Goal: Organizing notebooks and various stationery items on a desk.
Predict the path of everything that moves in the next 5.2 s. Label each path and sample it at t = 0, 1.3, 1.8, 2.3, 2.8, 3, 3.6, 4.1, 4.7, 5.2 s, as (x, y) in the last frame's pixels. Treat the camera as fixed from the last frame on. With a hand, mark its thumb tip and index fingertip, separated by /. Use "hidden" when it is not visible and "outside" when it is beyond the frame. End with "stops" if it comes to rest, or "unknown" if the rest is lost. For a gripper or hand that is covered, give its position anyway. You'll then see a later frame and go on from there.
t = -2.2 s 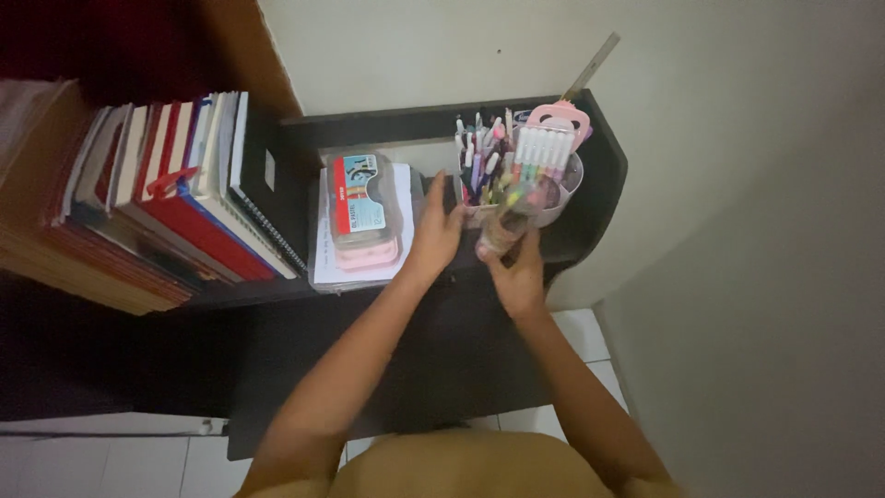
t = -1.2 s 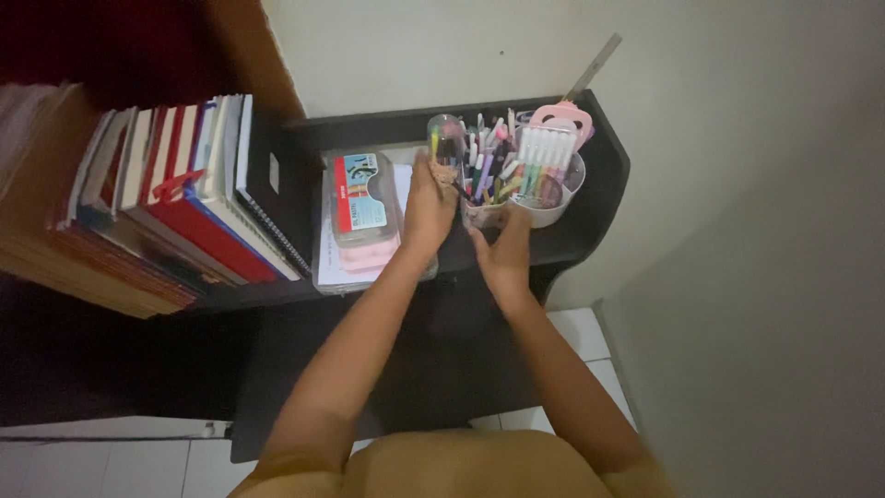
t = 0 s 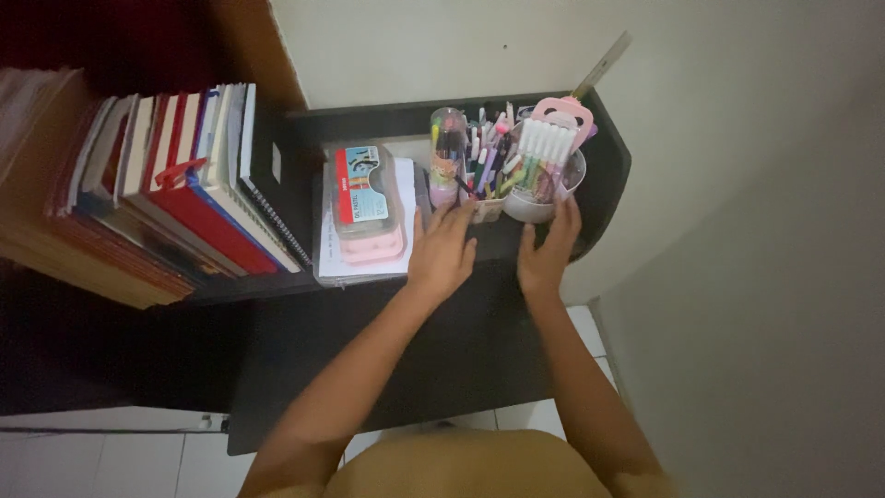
round white desk organizer: (545, 188) (489, 194) stops
left hand: (470, 243)/(465, 200) (139, 265)/(48, 221) outside outside outside outside outside outside outside outside
right hand: (531, 224)/(561, 193) (162, 257)/(131, 201) outside outside outside outside outside outside outside outside

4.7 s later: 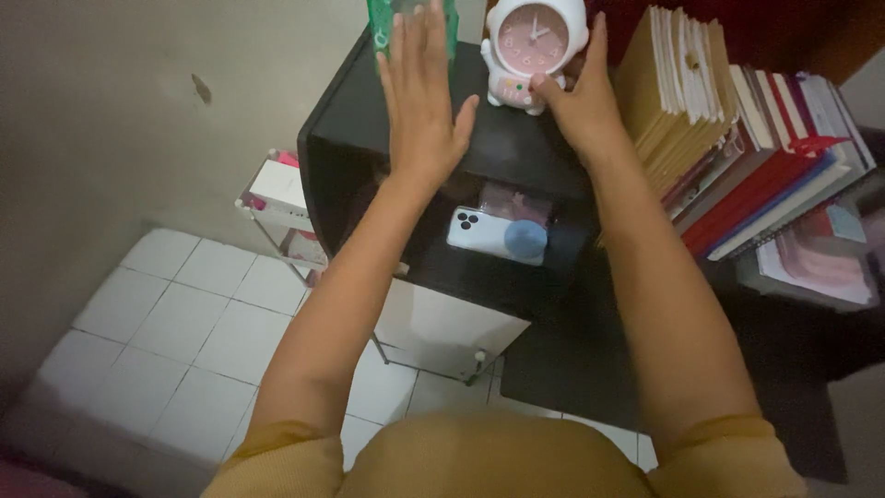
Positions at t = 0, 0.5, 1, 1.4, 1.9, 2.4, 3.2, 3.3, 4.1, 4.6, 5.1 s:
left hand: (471, 94)/(430, 14) (491, 198)/(482, 146) (472, 258)/(467, 211) (470, 259)/(467, 234) (454, 242)/(453, 226) (381, 227)/(387, 187) (444, 248)/(446, 207) (452, 250)/(455, 209) (644, 309)/(653, 263) (693, 315)/(697, 268) (777, 311)/(782, 273)
right hand: (535, 82)/(597, 12) (513, 186)/(542, 121) (490, 261)/(496, 219) (483, 261)/(491, 230) (489, 264)/(484, 225) (425, 244)/(419, 213) (450, 243)/(455, 206) (453, 248)/(460, 209) (661, 309)/(676, 267) (710, 313)/(737, 274) (860, 292)/outside

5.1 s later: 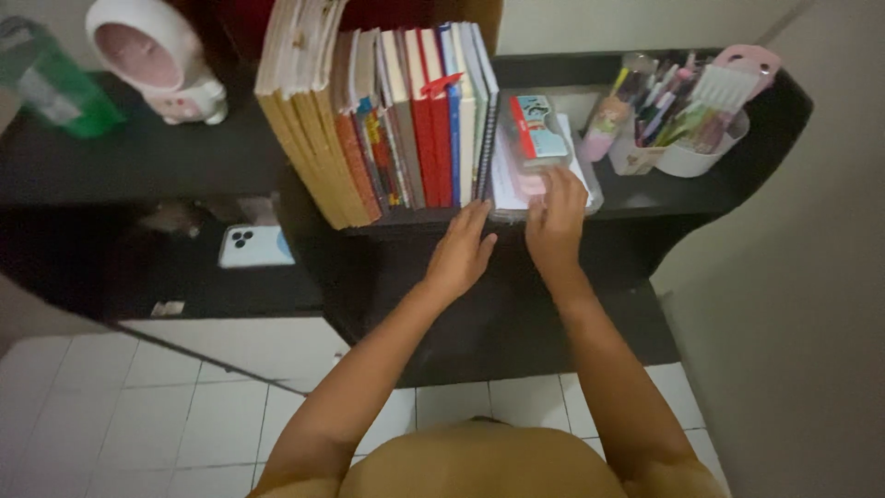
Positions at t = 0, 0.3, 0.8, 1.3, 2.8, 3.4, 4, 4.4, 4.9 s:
clear pen tube with pink base: (617, 108) (617, 108) (617, 108) (617, 108) (655, 207) (573, 267) (582, 265) (666, 244) (666, 244)
left hand: (493, 238)/(486, 203) (507, 222)/(501, 198) (572, 191)/(549, 149) (592, 187)/(576, 157) (651, 233)/(631, 195) (550, 288)/(537, 270) (543, 290)/(532, 273) (569, 274)/(555, 236) (663, 201)/(678, 172)
right hand: (537, 200)/(545, 170) (572, 203)/(581, 176) (599, 190)/(612, 154) (602, 195)/(612, 159) (636, 241)/(642, 208) (563, 302)/(557, 274) (556, 303)/(549, 272) (577, 277)/(578, 246) (672, 170)/(679, 144)

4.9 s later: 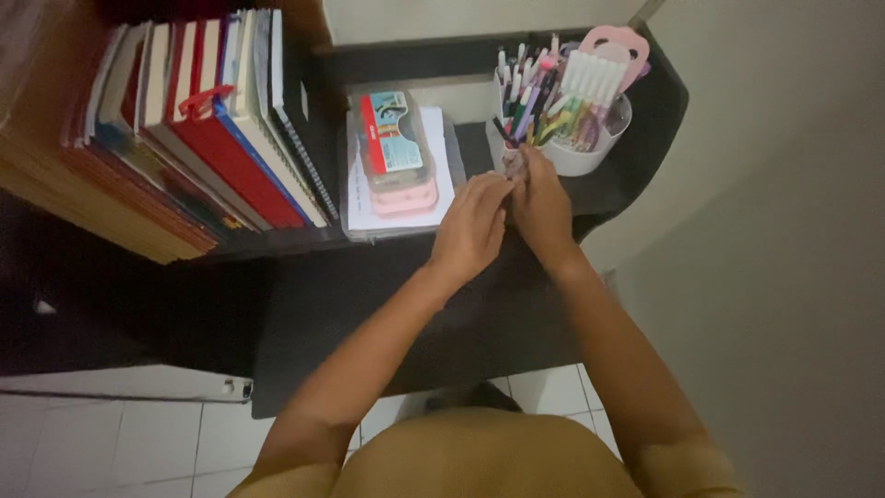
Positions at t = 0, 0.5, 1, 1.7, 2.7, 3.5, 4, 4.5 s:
square pen holder full of pens: (520, 125) (526, 130) (517, 160) (522, 279) (479, 297) (475, 294) stops
left hand: (498, 214)/(506, 184) (501, 204)/(507, 173) (509, 199)/(468, 118) (527, 301)/(488, 215) (476, 325)/(460, 275) (511, 256)/(516, 221) (560, 154)/(551, 119) (565, 151)/(529, 105)
right hand: (519, 176)/(523, 147) (520, 164)/(533, 158) (531, 212)/(538, 197) (532, 323)/(532, 309) (477, 335)/(482, 321) (536, 244)/(539, 222) (605, 146)/(623, 121) (607, 145)/(618, 131)

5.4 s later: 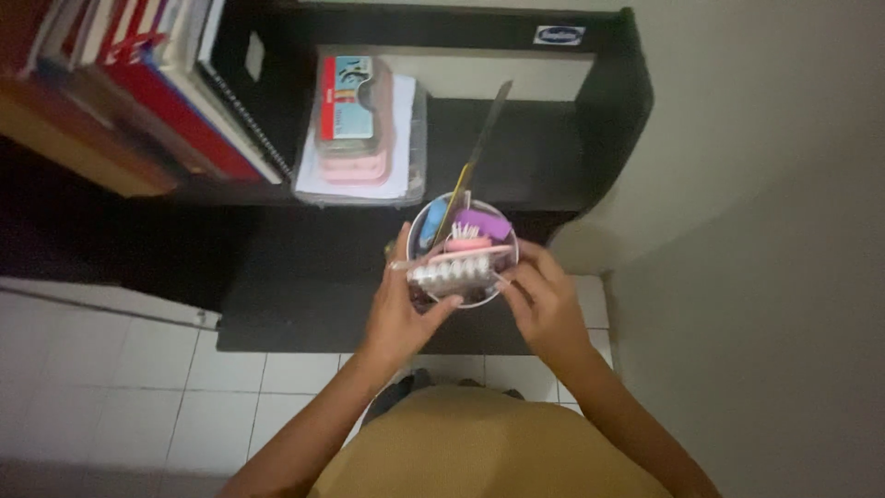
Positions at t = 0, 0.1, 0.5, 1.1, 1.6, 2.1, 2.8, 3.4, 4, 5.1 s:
round white desk organizer: (463, 252) (436, 267) (328, 318) (321, 290) (315, 281) stops
pink panda hand mirror: (467, 253) (467, 253) (467, 253) (467, 253) (467, 253) (209, 267) (214, 264) (145, 244) (358, 232) (472, 243)
pack of white-capped markers: (451, 274) (451, 274) (451, 274) (451, 274) (451, 274) (451, 274) (451, 274) (451, 274) (206, 277) (304, 255)
left hand: (459, 301)/(405, 224) (437, 316)/(386, 248) (338, 359)/(323, 323) (318, 308)/(291, 271) (307, 306)/(265, 257) (301, 270)/(295, 266) (281, 265)/(284, 257) (212, 242)/(219, 235) (291, 281)/(283, 259) (311, 263)/(309, 251)
right hand: (502, 282)/(507, 276) (475, 298)/(477, 288) (367, 331)/(361, 320) (346, 302)/(347, 296) (347, 294)/(341, 275) (325, 289)/(326, 269) (327, 271)/(326, 266) (288, 269)/(281, 247) (408, 277)/(411, 261) (486, 297)/(488, 286)

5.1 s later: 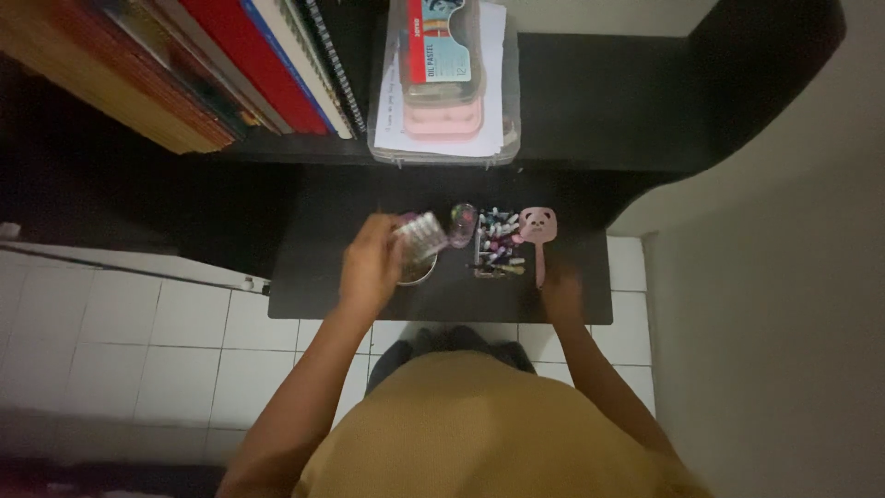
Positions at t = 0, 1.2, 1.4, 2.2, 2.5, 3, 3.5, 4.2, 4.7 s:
pack of white-capped markers: (419, 237) (541, 257) stops
pink hairbrush: (397, 235) (397, 235) (397, 235) (397, 235) (397, 235) (381, 226) (360, 214) (380, 205) (412, 210)
purple comb: (389, 223) (389, 223) (389, 223) (389, 223) (377, 219) (357, 211) (355, 206) (381, 188) (416, 206)
left hand: (400, 240)/(398, 227) (371, 245)/(377, 222) (359, 242)/(355, 228) (327, 224)/(328, 214) (368, 233)/(355, 188) (348, 218)/(348, 205) (342, 215)/(344, 204) (365, 229)/(369, 207) (374, 232)/(378, 223)
right hand: (548, 276)/(551, 264) (575, 242)/(576, 223) (572, 242)/(576, 220) (391, 247)/(389, 226) (397, 247)/(394, 224) (399, 241)/(393, 222) (353, 243)/(354, 211) (363, 225)/(371, 203) (388, 232)/(399, 224)

